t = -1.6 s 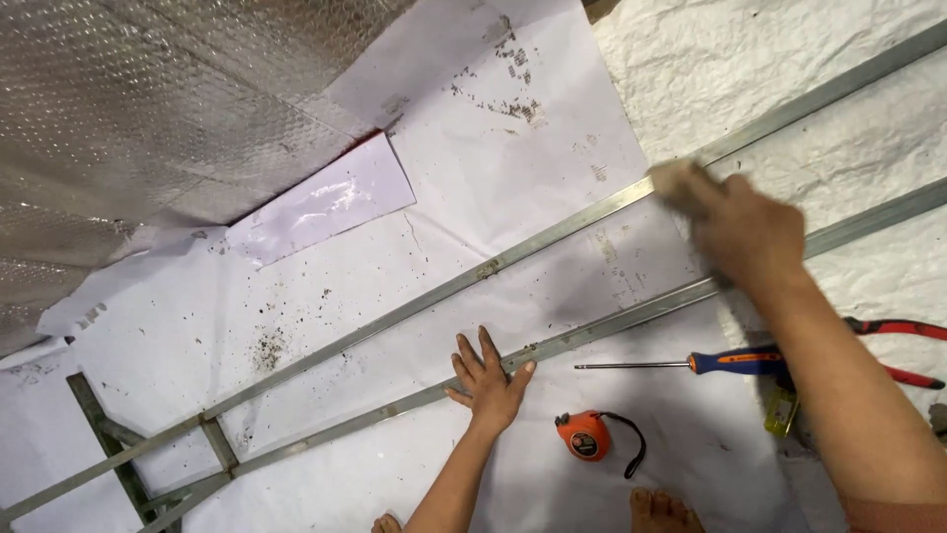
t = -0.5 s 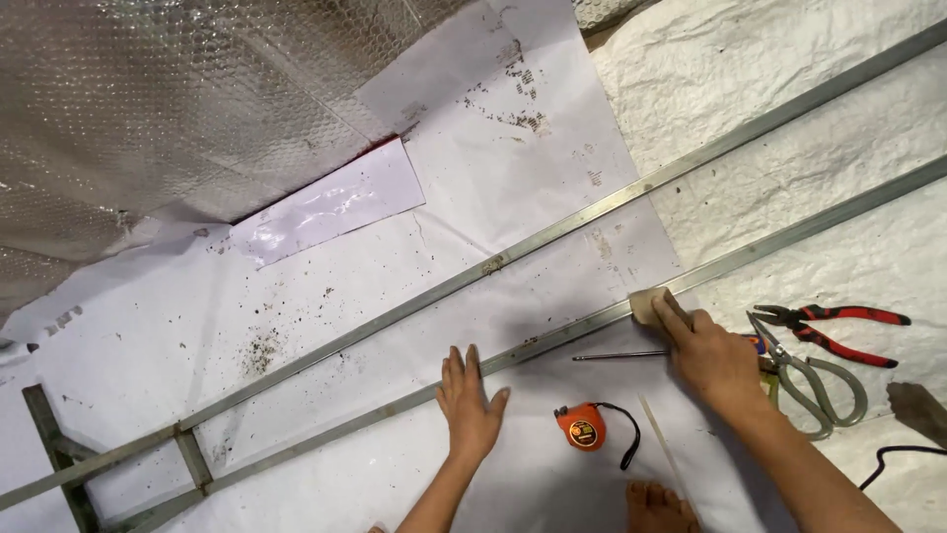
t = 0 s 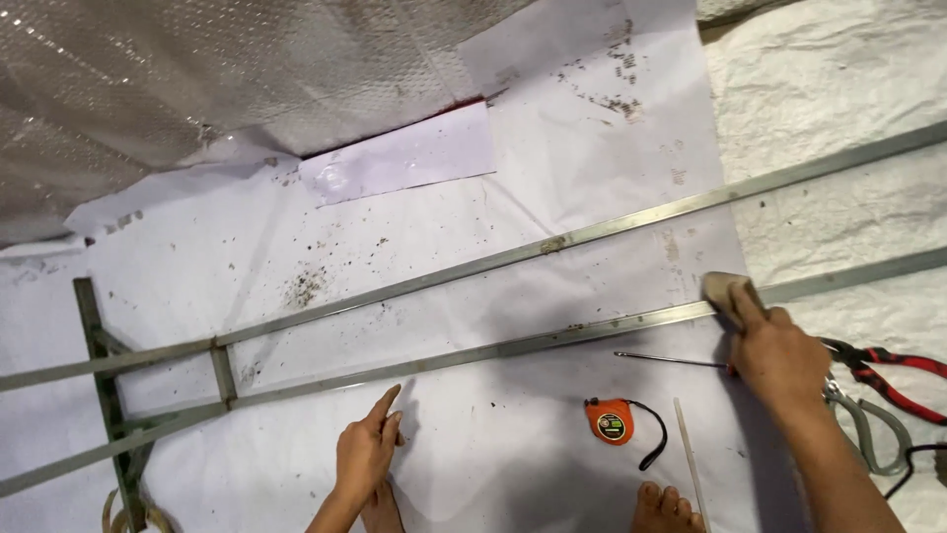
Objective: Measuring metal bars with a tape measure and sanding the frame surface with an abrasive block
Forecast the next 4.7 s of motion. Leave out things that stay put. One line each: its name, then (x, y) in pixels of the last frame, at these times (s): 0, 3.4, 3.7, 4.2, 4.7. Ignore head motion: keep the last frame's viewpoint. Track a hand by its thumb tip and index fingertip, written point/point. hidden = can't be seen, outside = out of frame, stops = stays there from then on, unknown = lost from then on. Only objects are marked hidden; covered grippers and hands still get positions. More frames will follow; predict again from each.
folded brown sandpaper: (728, 295) (222, 482) hidden hidden hidden
left hand: (397, 418)/(398, 391) (318, 526)/(314, 493) outside outside outside
right hand: (737, 326)/(735, 287) (255, 515)/(225, 491) unknown

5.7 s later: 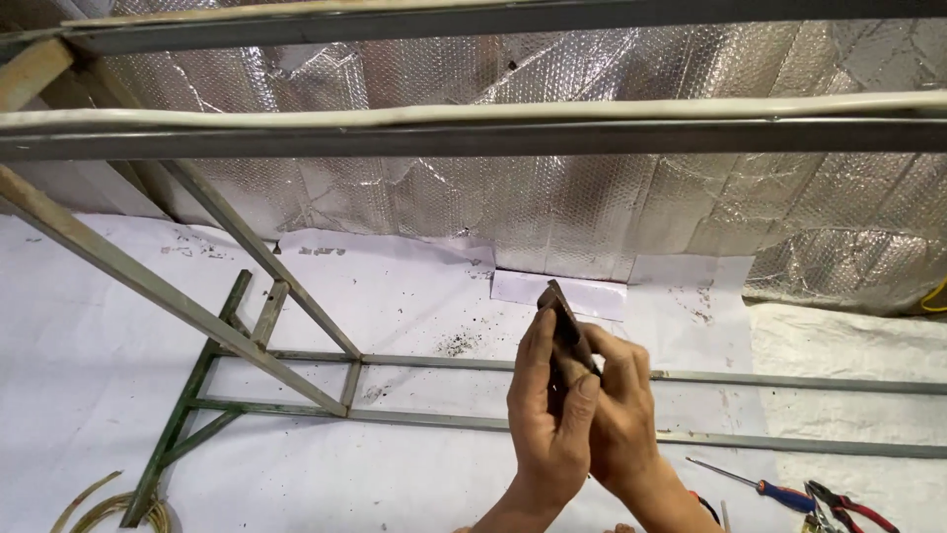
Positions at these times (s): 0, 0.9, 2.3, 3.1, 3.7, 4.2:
folded brown sandpaper: (564, 335) (314, 159) (631, 393) stops
left hand: (587, 380)/(556, 316) (367, 171)/(372, 159) (595, 335)/(616, 300) (701, 131)/(737, 80) (831, 112)/(856, 63) (908, 107)/(925, 88)
right hand: (552, 376)/(551, 353) (553, 437)/(534, 408) (620, 422)/(619, 401) (617, 415)/(611, 396) (615, 415)/(608, 394) (624, 414)/(617, 392)

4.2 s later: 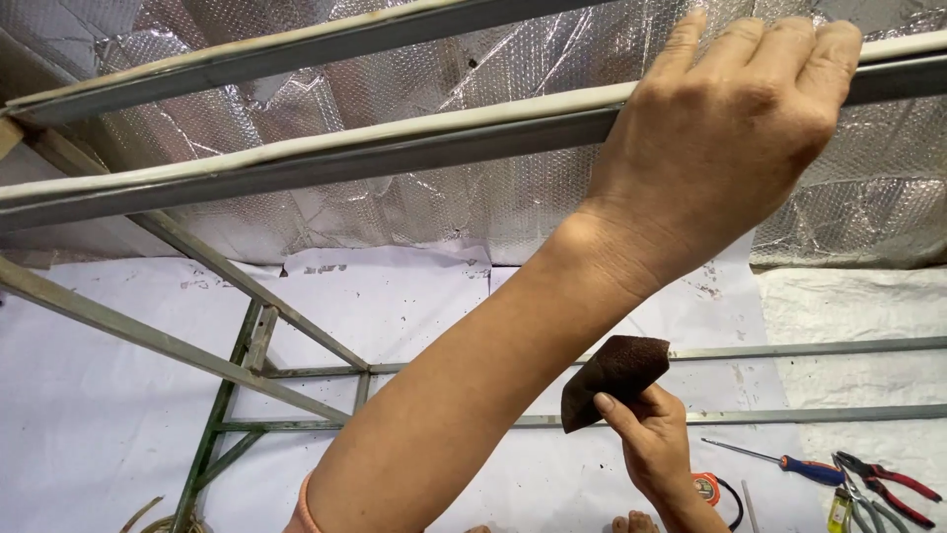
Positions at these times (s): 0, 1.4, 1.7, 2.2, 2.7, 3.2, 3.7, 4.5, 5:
folded brown sandpaper: (613, 379) (606, 486) (590, 484) (694, 421) (693, 404) (694, 411) (684, 412) (673, 416) (655, 420)
left hand: (808, 62)/(817, 40) (585, 488)/(589, 483) (569, 480)/(572, 482) outside outside stops
right hand: (603, 405)/(597, 383) (603, 493)/(595, 492) (586, 479)/(579, 487) (688, 421)/(685, 405) (697, 422)/(696, 396) (698, 429)/(693, 403) (690, 424)/(684, 404) (686, 428)/(676, 409) (671, 435)/(662, 411)

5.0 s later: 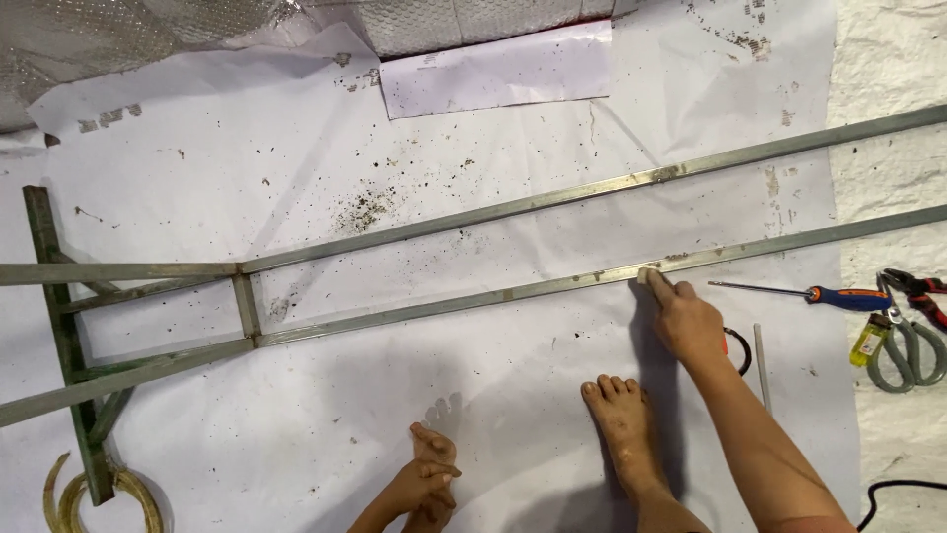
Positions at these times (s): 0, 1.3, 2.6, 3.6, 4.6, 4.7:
folded brown sandpaper: (653, 281) (599, 322) (691, 270) (454, 370) (448, 331) (442, 332)
left hand: (446, 475)/(458, 478) (447, 477)/(455, 480) (446, 477)/(456, 482) (439, 367)/(447, 357) (440, 354)/(454, 318) (438, 354)/(447, 317)
right hand: (673, 300)/(664, 268) (594, 316)/(584, 304) (689, 297)/(691, 260) (538, 396)/(533, 383) (591, 444)/(584, 424) (591, 444)/(584, 423)

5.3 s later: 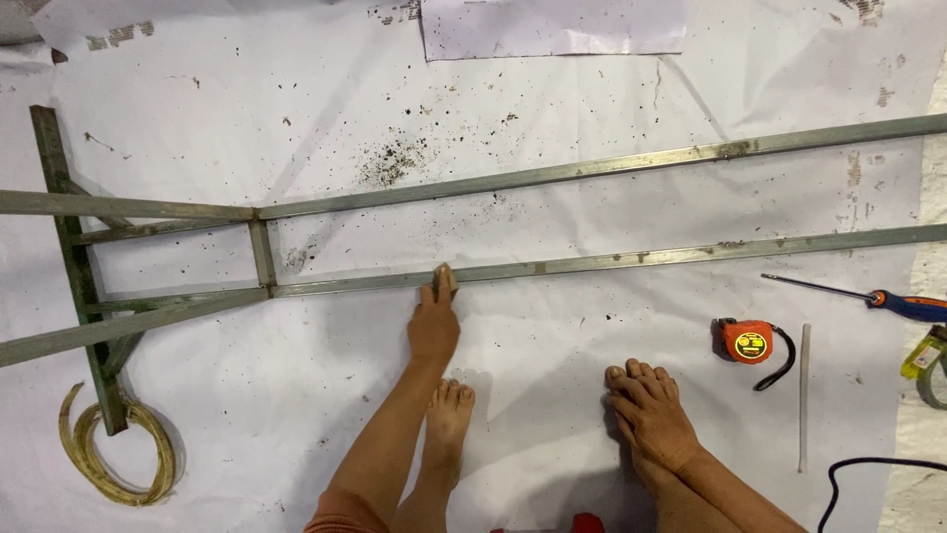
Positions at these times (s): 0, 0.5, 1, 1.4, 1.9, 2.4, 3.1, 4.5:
folded brown sandpaper: (444, 281) (422, 286) (375, 285) (553, 354) (578, 392) (776, 317) (854, 263) (804, 248)
left hand: (449, 312)/(449, 267) (418, 318)/(409, 273) (387, 310)/(377, 271) (553, 354)/(562, 334) (565, 376)/(557, 339) (453, 452)/(461, 410) (452, 452)/(460, 402) (449, 465)/(433, 412)
right hand: (615, 417)/(608, 398) (616, 417)/(609, 398) (619, 419)/(612, 398) (575, 368)/(569, 330) (582, 394)/(561, 347) (792, 314)/(785, 285) (843, 280)/(866, 246) (798, 281)/(799, 245)

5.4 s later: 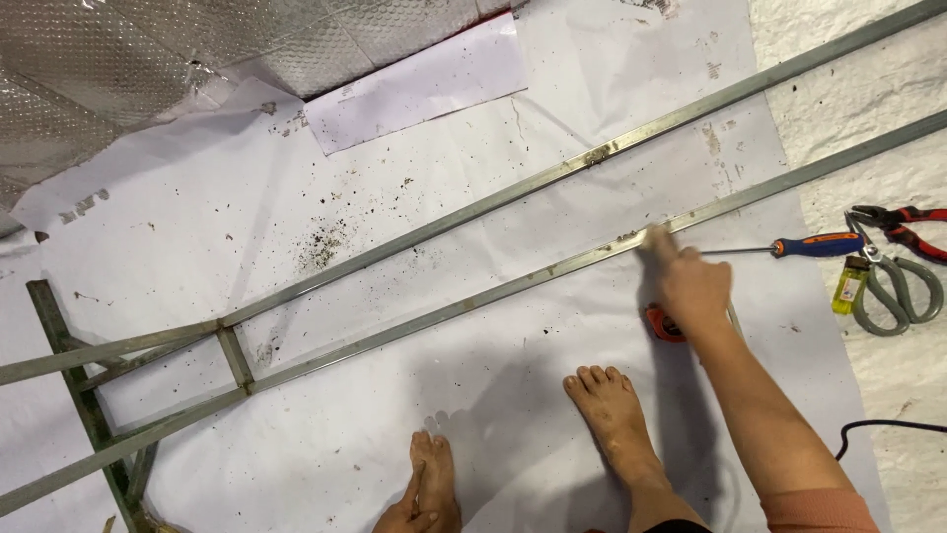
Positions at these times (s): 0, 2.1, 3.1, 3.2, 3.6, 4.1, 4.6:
folded brown sandpaper: (657, 246) (940, 480) (798, 200) (846, 178) (882, 163) (889, 159) (873, 161)
right hand: (675, 265)/(666, 229) (915, 505)/(934, 453) (814, 235)/(793, 194) (834, 227)/(833, 175) (865, 202)/(878, 152) (888, 197)/(887, 154) (879, 192)/(890, 147)

